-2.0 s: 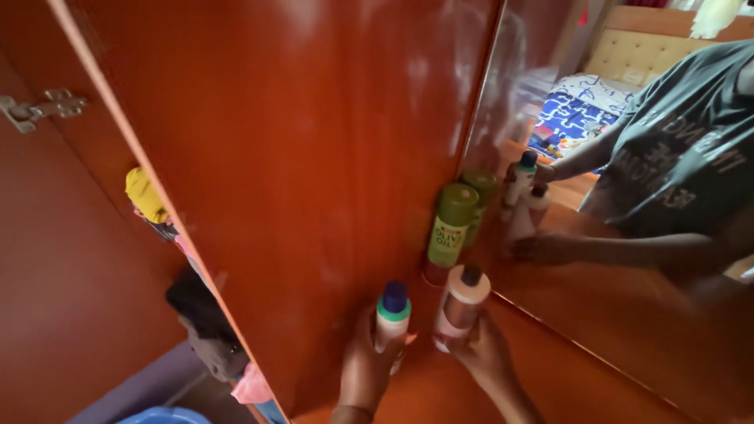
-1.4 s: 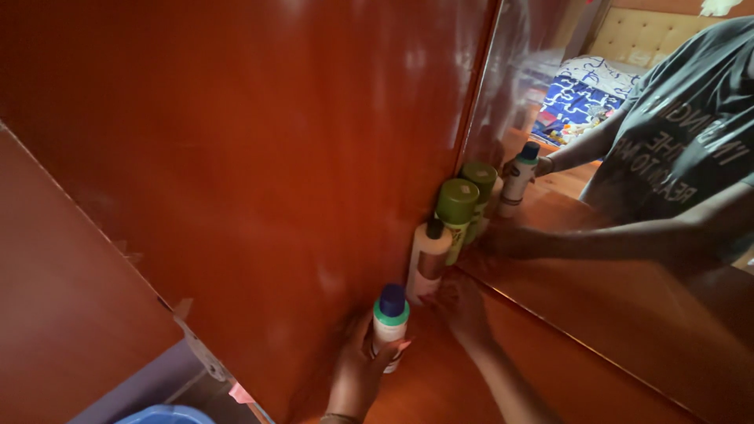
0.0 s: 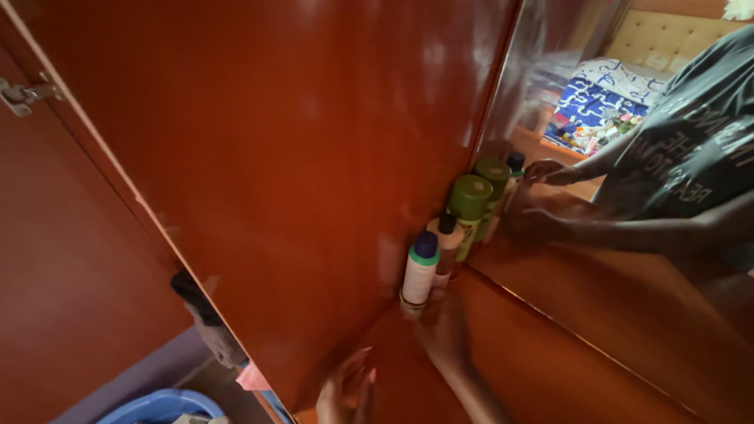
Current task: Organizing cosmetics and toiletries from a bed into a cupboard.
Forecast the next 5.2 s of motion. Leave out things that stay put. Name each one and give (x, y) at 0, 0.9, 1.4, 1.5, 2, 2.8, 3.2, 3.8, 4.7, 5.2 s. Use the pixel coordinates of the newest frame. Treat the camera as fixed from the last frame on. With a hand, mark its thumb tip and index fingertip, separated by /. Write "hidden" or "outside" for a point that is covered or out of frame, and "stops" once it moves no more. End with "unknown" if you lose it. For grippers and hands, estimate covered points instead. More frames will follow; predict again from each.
white Vaseline bottle with blue cap: (419, 273) (413, 283) (416, 276) (417, 276) (417, 277) (487, 259) (488, 256) (481, 263) hidden hidden
left hand: (370, 376)/(360, 358) (350, 395)/(344, 384) (346, 397)/(340, 390) (344, 398)/(339, 392) (344, 398)/(339, 391) (351, 397)/(349, 390) (348, 398)/(342, 393) (339, 398)/(340, 386) outside unknown
right hand: (413, 311)/(424, 292) (414, 258)/(437, 246) (421, 250)/(430, 236) (421, 249)/(433, 238) (425, 258)/(426, 233) (492, 231)/(502, 225) (499, 230)/(511, 211) (488, 257)/(500, 232) outside/(452, 410) unknown

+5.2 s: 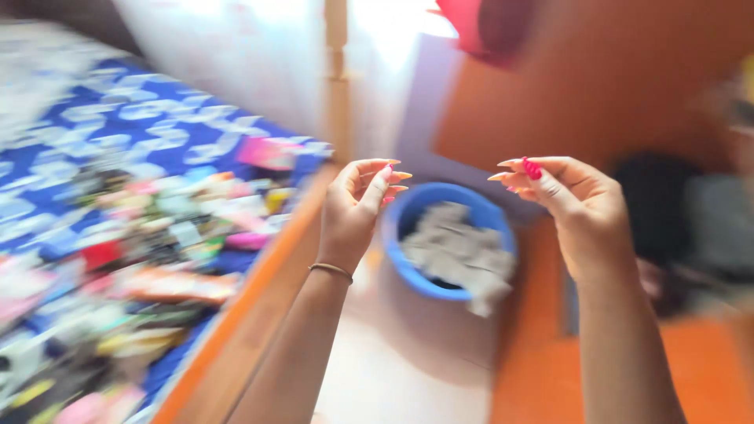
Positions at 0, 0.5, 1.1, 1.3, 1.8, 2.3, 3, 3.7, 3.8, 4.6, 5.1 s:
orange ALO bottle: (177, 286) (177, 286) (177, 286) (188, 288) (183, 315) (201, 321) stops
dark red body mist bottle with black cap: hidden hidden hidden hidden (124, 261) (151, 261) (68, 251) (87, 260) (84, 253) (78, 250) (79, 245)
small clear spray bottle with white top: hidden (200, 241) (200, 241) (200, 241) (200, 241) (200, 241) (202, 240) (167, 254) (169, 257) hidden hidden
left hand: (385, 175)/(390, 166) outside/(9, 213) (50, 244)/(59, 247) (37, 256)/(46, 259) (99, 283)/(106, 284) (156, 281)/(143, 266) (135, 253)/(121, 261) (134, 256)/(143, 256) (133, 254)/(144, 249) (136, 249)/(128, 252) (133, 248)/(126, 251)
right hand: (532, 177)/(518, 168) (165, 143)/(164, 140) (181, 254)/(181, 246) (185, 290)/(182, 271) (172, 290)/(182, 283) (194, 280)/(209, 268) (197, 259)/(211, 240) (182, 262)/(176, 253) (179, 267)/(171, 257) (199, 247)/(204, 249) (245, 265)/(249, 249)

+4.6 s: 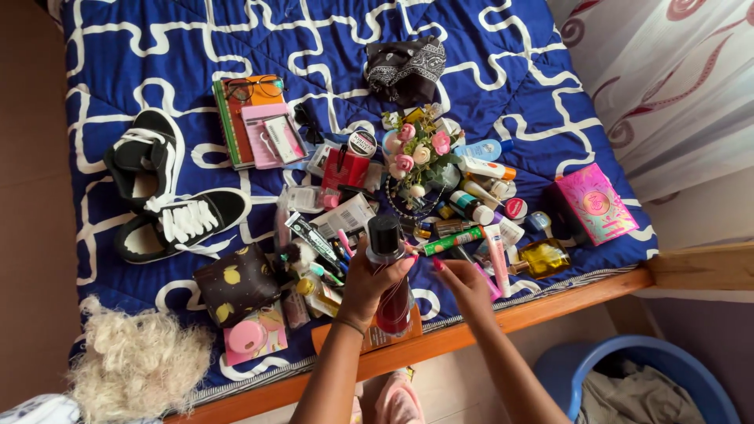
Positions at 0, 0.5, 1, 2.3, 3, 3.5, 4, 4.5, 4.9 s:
dark red body mist bottle with black cap: (390, 280) (392, 274) (631, 311) hidden hidden hidden hidden hidden hidden
pink spray can with dark cap: (483, 279) (454, 279) (629, 317) hidden hidden hidden hidden hidden hidden
left hand: (412, 265)/(398, 249) (409, 257)/(396, 244) (594, 287)/(595, 243) unknown
right hand: (443, 267)/(439, 263) (449, 295)/(467, 281) (644, 334)/(612, 278) unknown

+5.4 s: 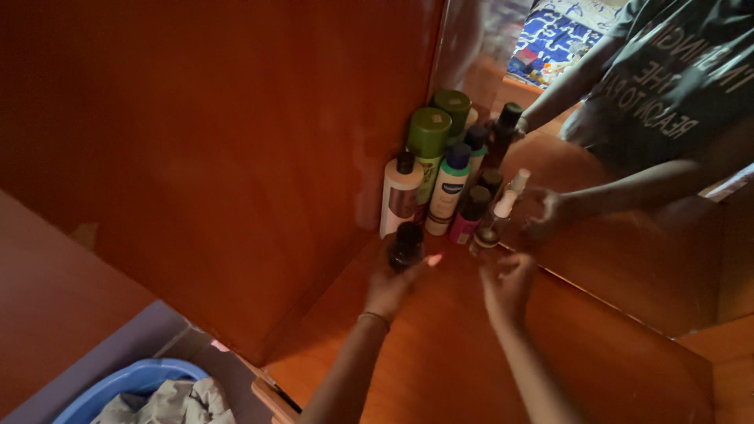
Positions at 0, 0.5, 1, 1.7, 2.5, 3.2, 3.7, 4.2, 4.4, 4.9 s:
dark red body mist bottle with black cap: (404, 253) (435, 235) (428, 214) (428, 214) (428, 214) (428, 214) hidden hidden hidden hidden
small clear spray bottle with white top: (494, 224) (494, 224) (494, 224) (474, 235) (455, 223) (455, 223) hidden hidden hidden hidden
left hand: (447, 256)/(410, 235) (460, 270)/(414, 228) (417, 255)/(391, 231) (413, 263)/(396, 241) (413, 270)/(405, 248) (262, 323)/(274, 306) outside unknown
right hand: (482, 258)/(503, 257) (443, 257)/(442, 275) (443, 260)/(448, 249) (450, 255)/(472, 248) (454, 290)/(461, 276) (481, 312)/(451, 300) outside unknown

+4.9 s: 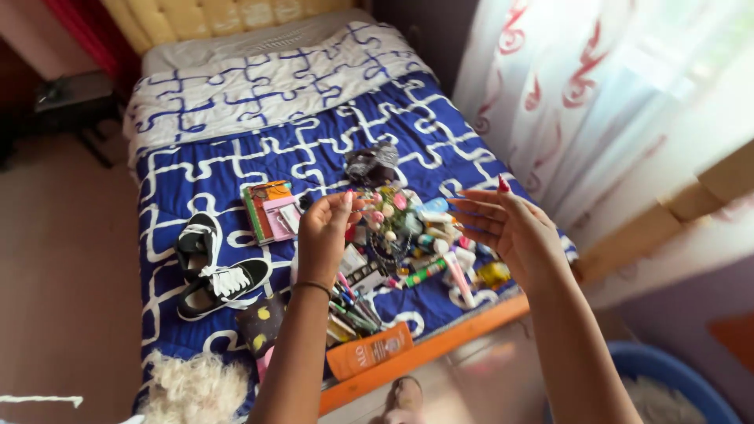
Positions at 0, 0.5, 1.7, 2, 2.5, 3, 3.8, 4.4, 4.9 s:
yellow oil bottle with white label: (339, 330) (339, 330) (326, 324) (353, 318) (371, 312) (390, 306) stops
green tube with orange cap: (424, 273) (424, 273) (424, 273) (424, 273) (424, 273) (425, 272) (392, 293) (365, 299) (354, 299)
slim clear perfume vial: hidden hidden hidden hidden hidden hidden hidden (422, 261) (419, 301)
left hand: (350, 197)/(355, 197) (300, 224)/(305, 227) (255, 295)/(263, 295) (280, 285)/(287, 285) (313, 276)/(318, 278) (327, 271)/(330, 275) (385, 271)/(383, 280) (376, 279)/(375, 289) (363, 281)/(365, 285)
right hand: (503, 186)/(470, 194) (404, 193)/(393, 200) (323, 337)/(322, 321) (354, 318)/(356, 312) (402, 284)/(405, 285) (428, 280)/(421, 273) (399, 306)/(385, 297) (433, 274)/(426, 259) (423, 293)/(422, 290)

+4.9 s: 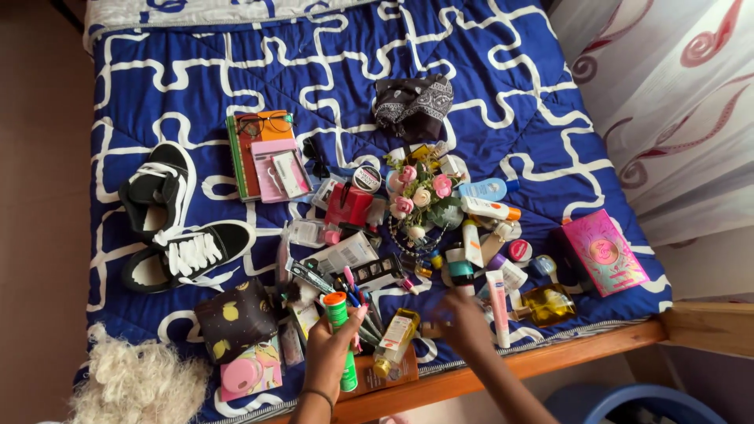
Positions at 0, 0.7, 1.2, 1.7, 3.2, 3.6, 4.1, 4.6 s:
green tube with orange cap: (342, 342) (368, 332) (375, 324) (424, 313) stops
slim clear perfume vial: (434, 329) (444, 309) (444, 309) (444, 309) (444, 309) (444, 309) (444, 309) hidden
pale pink squeeze tube: (498, 307) (400, 317) (430, 320) (443, 285) (387, 271) (414, 291) (371, 283) (280, 265)
white tube with yellow cap: (471, 243) (471, 243) (471, 243) (471, 243) (472, 241) (469, 241) (374, 272) (283, 277)
left hand: (360, 315)/(362, 315) (396, 310)/(392, 306) (376, 308)/(392, 317) (446, 292)/(417, 281) (403, 271)/(407, 256) (412, 289)/(419, 270) (388, 281)/(381, 268) (312, 272)/(306, 246)
right hand: (441, 317)/(440, 313) (401, 345)/(400, 329) (430, 347)/(430, 338) (456, 315)/(454, 300) (470, 254)/(483, 248) (474, 249)/(481, 243) (413, 247)/(404, 253) (363, 250)/(370, 254)

